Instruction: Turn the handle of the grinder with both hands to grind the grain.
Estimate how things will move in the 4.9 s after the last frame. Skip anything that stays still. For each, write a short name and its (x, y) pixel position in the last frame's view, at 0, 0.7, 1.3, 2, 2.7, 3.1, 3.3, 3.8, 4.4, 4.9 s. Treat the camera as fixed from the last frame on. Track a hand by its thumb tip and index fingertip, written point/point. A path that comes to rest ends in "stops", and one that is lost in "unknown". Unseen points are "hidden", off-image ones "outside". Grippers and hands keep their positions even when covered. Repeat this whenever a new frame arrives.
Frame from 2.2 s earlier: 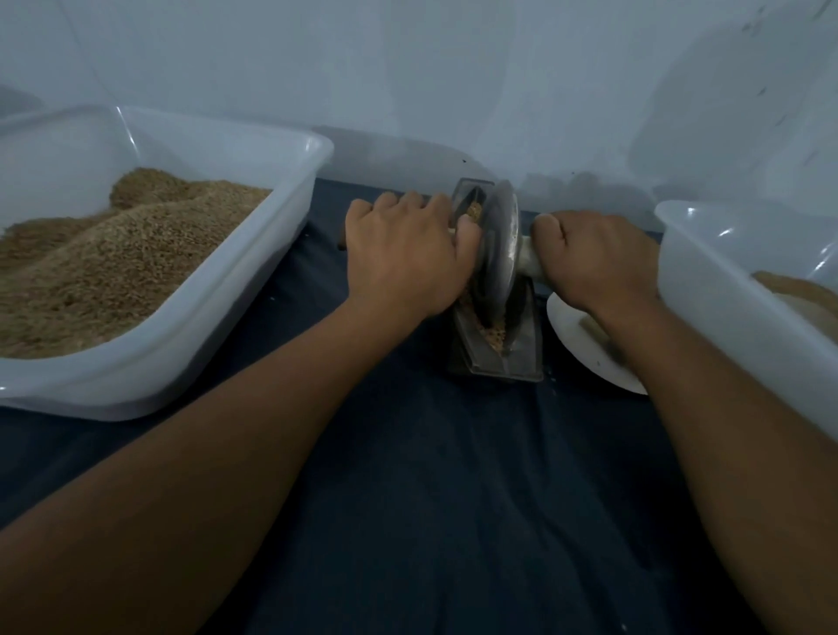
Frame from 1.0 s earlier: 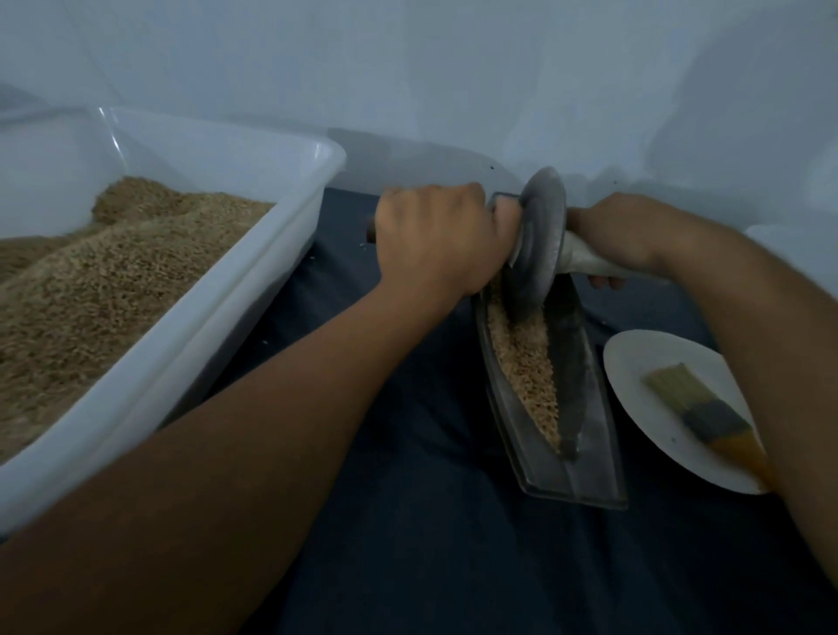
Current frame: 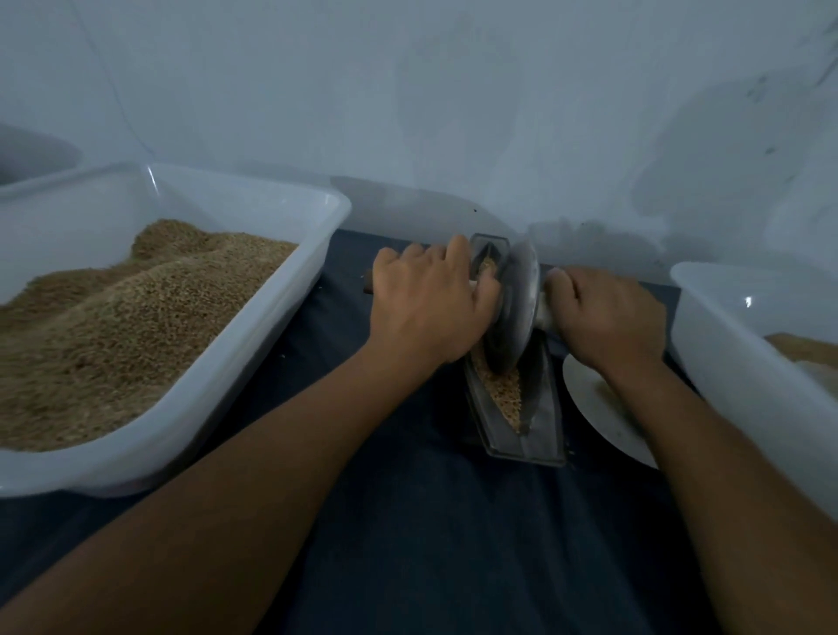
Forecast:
metal grinding wheel with axle handles: (515, 305) (515, 310) (525, 327) (518, 315) (512, 280) (514, 266) (508, 263) (508, 270) (516, 287) (519, 302)
left hand: (488, 266)/(455, 273) (489, 260)/(453, 284) (500, 261)/(452, 294) (494, 259)/(447, 296) (485, 232)/(453, 238) (482, 221)/(455, 225) (476, 221)/(451, 230) (478, 232)/(449, 241) (487, 240)/(457, 255) (493, 256)/(459, 268)
right hand: (563, 270)/(576, 307) (550, 272)/(574, 321) (553, 297)/(564, 349) (544, 276)/(553, 309) (535, 248)/(543, 270) (535, 234)/(533, 257) (527, 230)/(530, 251) (521, 231)/(531, 259) (528, 250)/(531, 272) (544, 268)/(547, 297)

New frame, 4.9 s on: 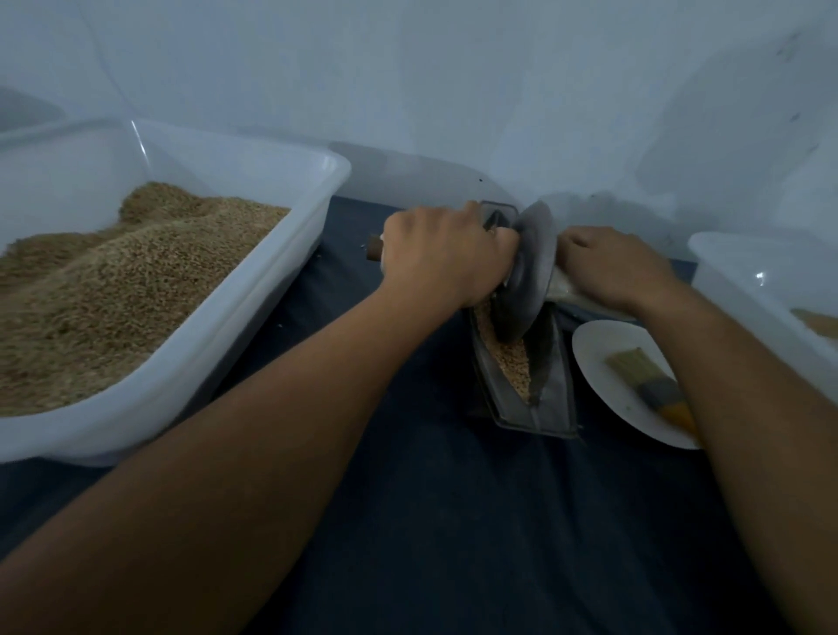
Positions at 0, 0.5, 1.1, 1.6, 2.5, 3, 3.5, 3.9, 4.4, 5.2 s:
metal grinding wheel with axle handles: (528, 271) (536, 286) (525, 284) (511, 272) (505, 243) (522, 239) (527, 247) (527, 258) (525, 271) (524, 267)
left hand: (502, 220)/(466, 234) (515, 237)/(477, 242) (504, 240)/(475, 244) (495, 226)/(462, 247) (487, 199)/(459, 219) (506, 193)/(474, 203) (510, 198)/(476, 211) (508, 209)/(473, 219) (514, 224)/(477, 231) (514, 214)/(478, 230)
right hand: (556, 235)/(557, 267) (566, 252)/(570, 289) (567, 251)/(580, 301) (553, 229)/(570, 270) (541, 204)/(559, 239) (550, 211)/(558, 247) (551, 220)/(553, 255) (552, 228)/(558, 261) (569, 240)/(578, 287) (571, 240)/(584, 288)

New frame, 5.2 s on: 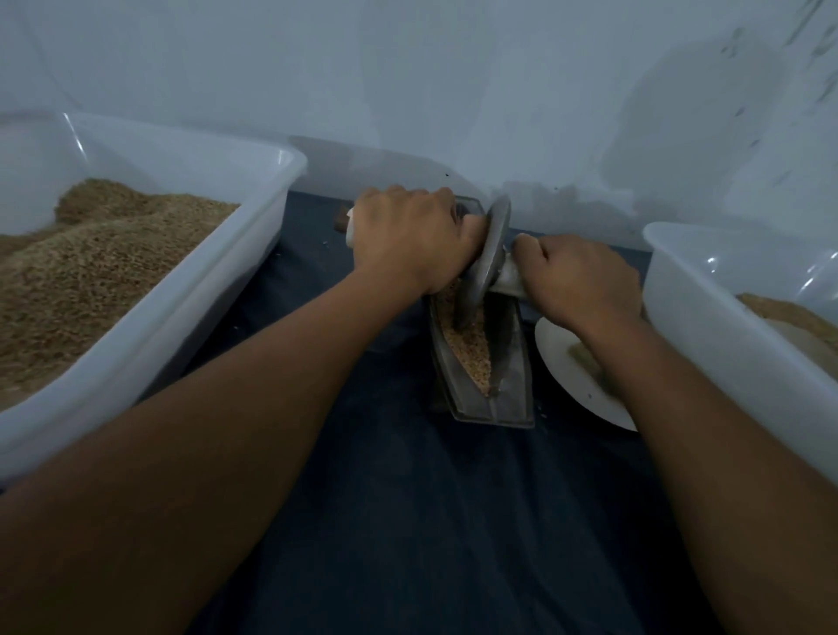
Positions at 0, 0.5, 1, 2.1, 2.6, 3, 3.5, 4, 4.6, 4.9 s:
metal grinding wheel with axle handles: (486, 261) (491, 247) (491, 236) (487, 258) (482, 262) (486, 260) (488, 246) (491, 233) (493, 234) (488, 247)
left hand: (473, 207)/(439, 224) (470, 196)/(438, 217) (464, 181)/(439, 210) (462, 215)/(436, 228) (471, 206)/(446, 220) (472, 209)/(440, 226) (470, 197)/(439, 219) (477, 181)/(446, 204) (479, 183)/(446, 214) (472, 200)/(439, 226)
right hand: (530, 232)/(545, 279) (517, 221)/(531, 259) (511, 214)/(526, 248) (522, 231)/(537, 272) (540, 233)/(542, 282) (535, 231)/(548, 279) (522, 222)/(540, 265) (508, 220)/(510, 248) (513, 221)/(518, 257) (516, 222)/(527, 257)

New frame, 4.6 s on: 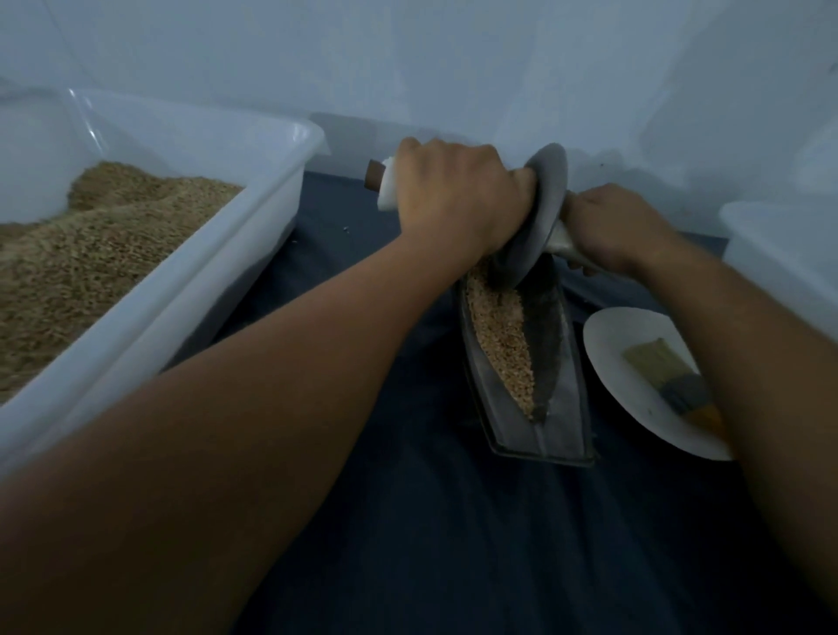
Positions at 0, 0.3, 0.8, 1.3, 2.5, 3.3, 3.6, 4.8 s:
metal grinding wheel with axle handles: (534, 217) (530, 233) (534, 258) (546, 277) (505, 272) (504, 240) (499, 229) (514, 252)
left hand: (521, 158)/(480, 195) (513, 178)/(472, 209) (512, 206)/(471, 223) (539, 228)/(481, 224) (476, 200)/(437, 246) (476, 165)/(442, 191) (472, 159)/(443, 182) (493, 196)/(449, 228)
right hand: (558, 202)/(562, 244) (564, 204)/(574, 244) (570, 222)/(577, 262) (588, 243)/(589, 291) (550, 225)/(560, 245) (533, 184)/(534, 207) (521, 174)/(530, 200) (546, 203)/(550, 242)

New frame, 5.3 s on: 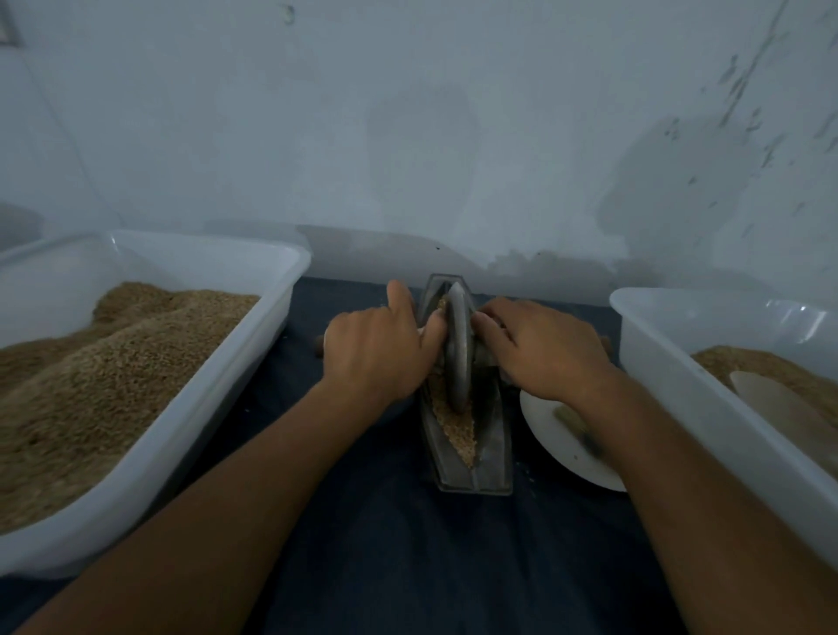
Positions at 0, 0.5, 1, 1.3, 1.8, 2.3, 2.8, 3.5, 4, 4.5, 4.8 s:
metal grinding wheel with axle handles: (458, 348) (461, 357) (465, 368) (452, 353) (455, 333) (459, 318) (456, 307) (467, 316) (460, 332) (460, 324) (464, 317)
left hand: (441, 307)/(403, 311) (448, 306)/(403, 322) (446, 336)/(404, 356) (432, 312)/(397, 340) (432, 292)/(400, 311) (440, 277)/(410, 281) (431, 270)/(408, 284) (447, 275)/(420, 296) (444, 290)/(417, 299) (441, 283)/(416, 299) (444, 278)/(417, 288)
right hand: (477, 313)/(488, 330) (476, 308)/(511, 358) (476, 323)/(503, 365) (478, 307)/(500, 332) (481, 291)/(488, 311) (487, 284)/(468, 288) (471, 274)/(464, 281) (487, 288)/(489, 313) (487, 296)/(501, 321) (483, 290)/(499, 315) (482, 287)/(493, 310)

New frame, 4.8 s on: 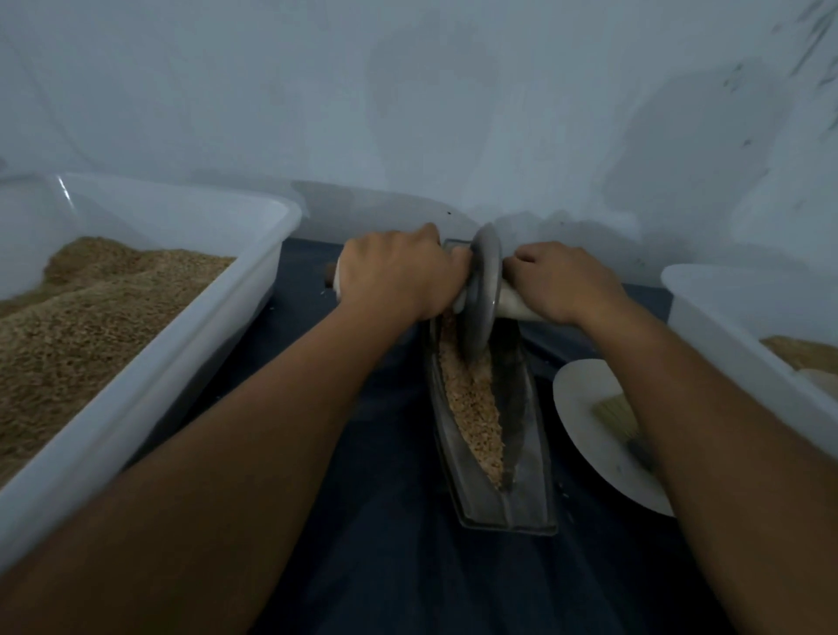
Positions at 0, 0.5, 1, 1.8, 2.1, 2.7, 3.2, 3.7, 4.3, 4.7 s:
metal grinding wheel with axle handles: (483, 292) (473, 304) (487, 319) (484, 316) (485, 304) (487, 280) (486, 284) (485, 307) (487, 314) (490, 295)
left hand: (463, 244)/(429, 255) (451, 254)/(418, 279) (467, 269)/(431, 280) (466, 260)/(432, 276) (464, 249)/(432, 258) (469, 229)/(440, 238) (466, 234)/(435, 249) (466, 261)/(434, 269) (476, 261)/(442, 269) (474, 245)/(438, 258)
right hand: (508, 257)/(517, 285) (503, 259)/(524, 292) (524, 275)/(542, 312) (523, 269)/(537, 305) (520, 261)/(536, 295) (512, 250)/(516, 277) (516, 253)/(517, 283) (521, 264)/(536, 292) (525, 268)/(538, 299) (523, 261)/(528, 286)

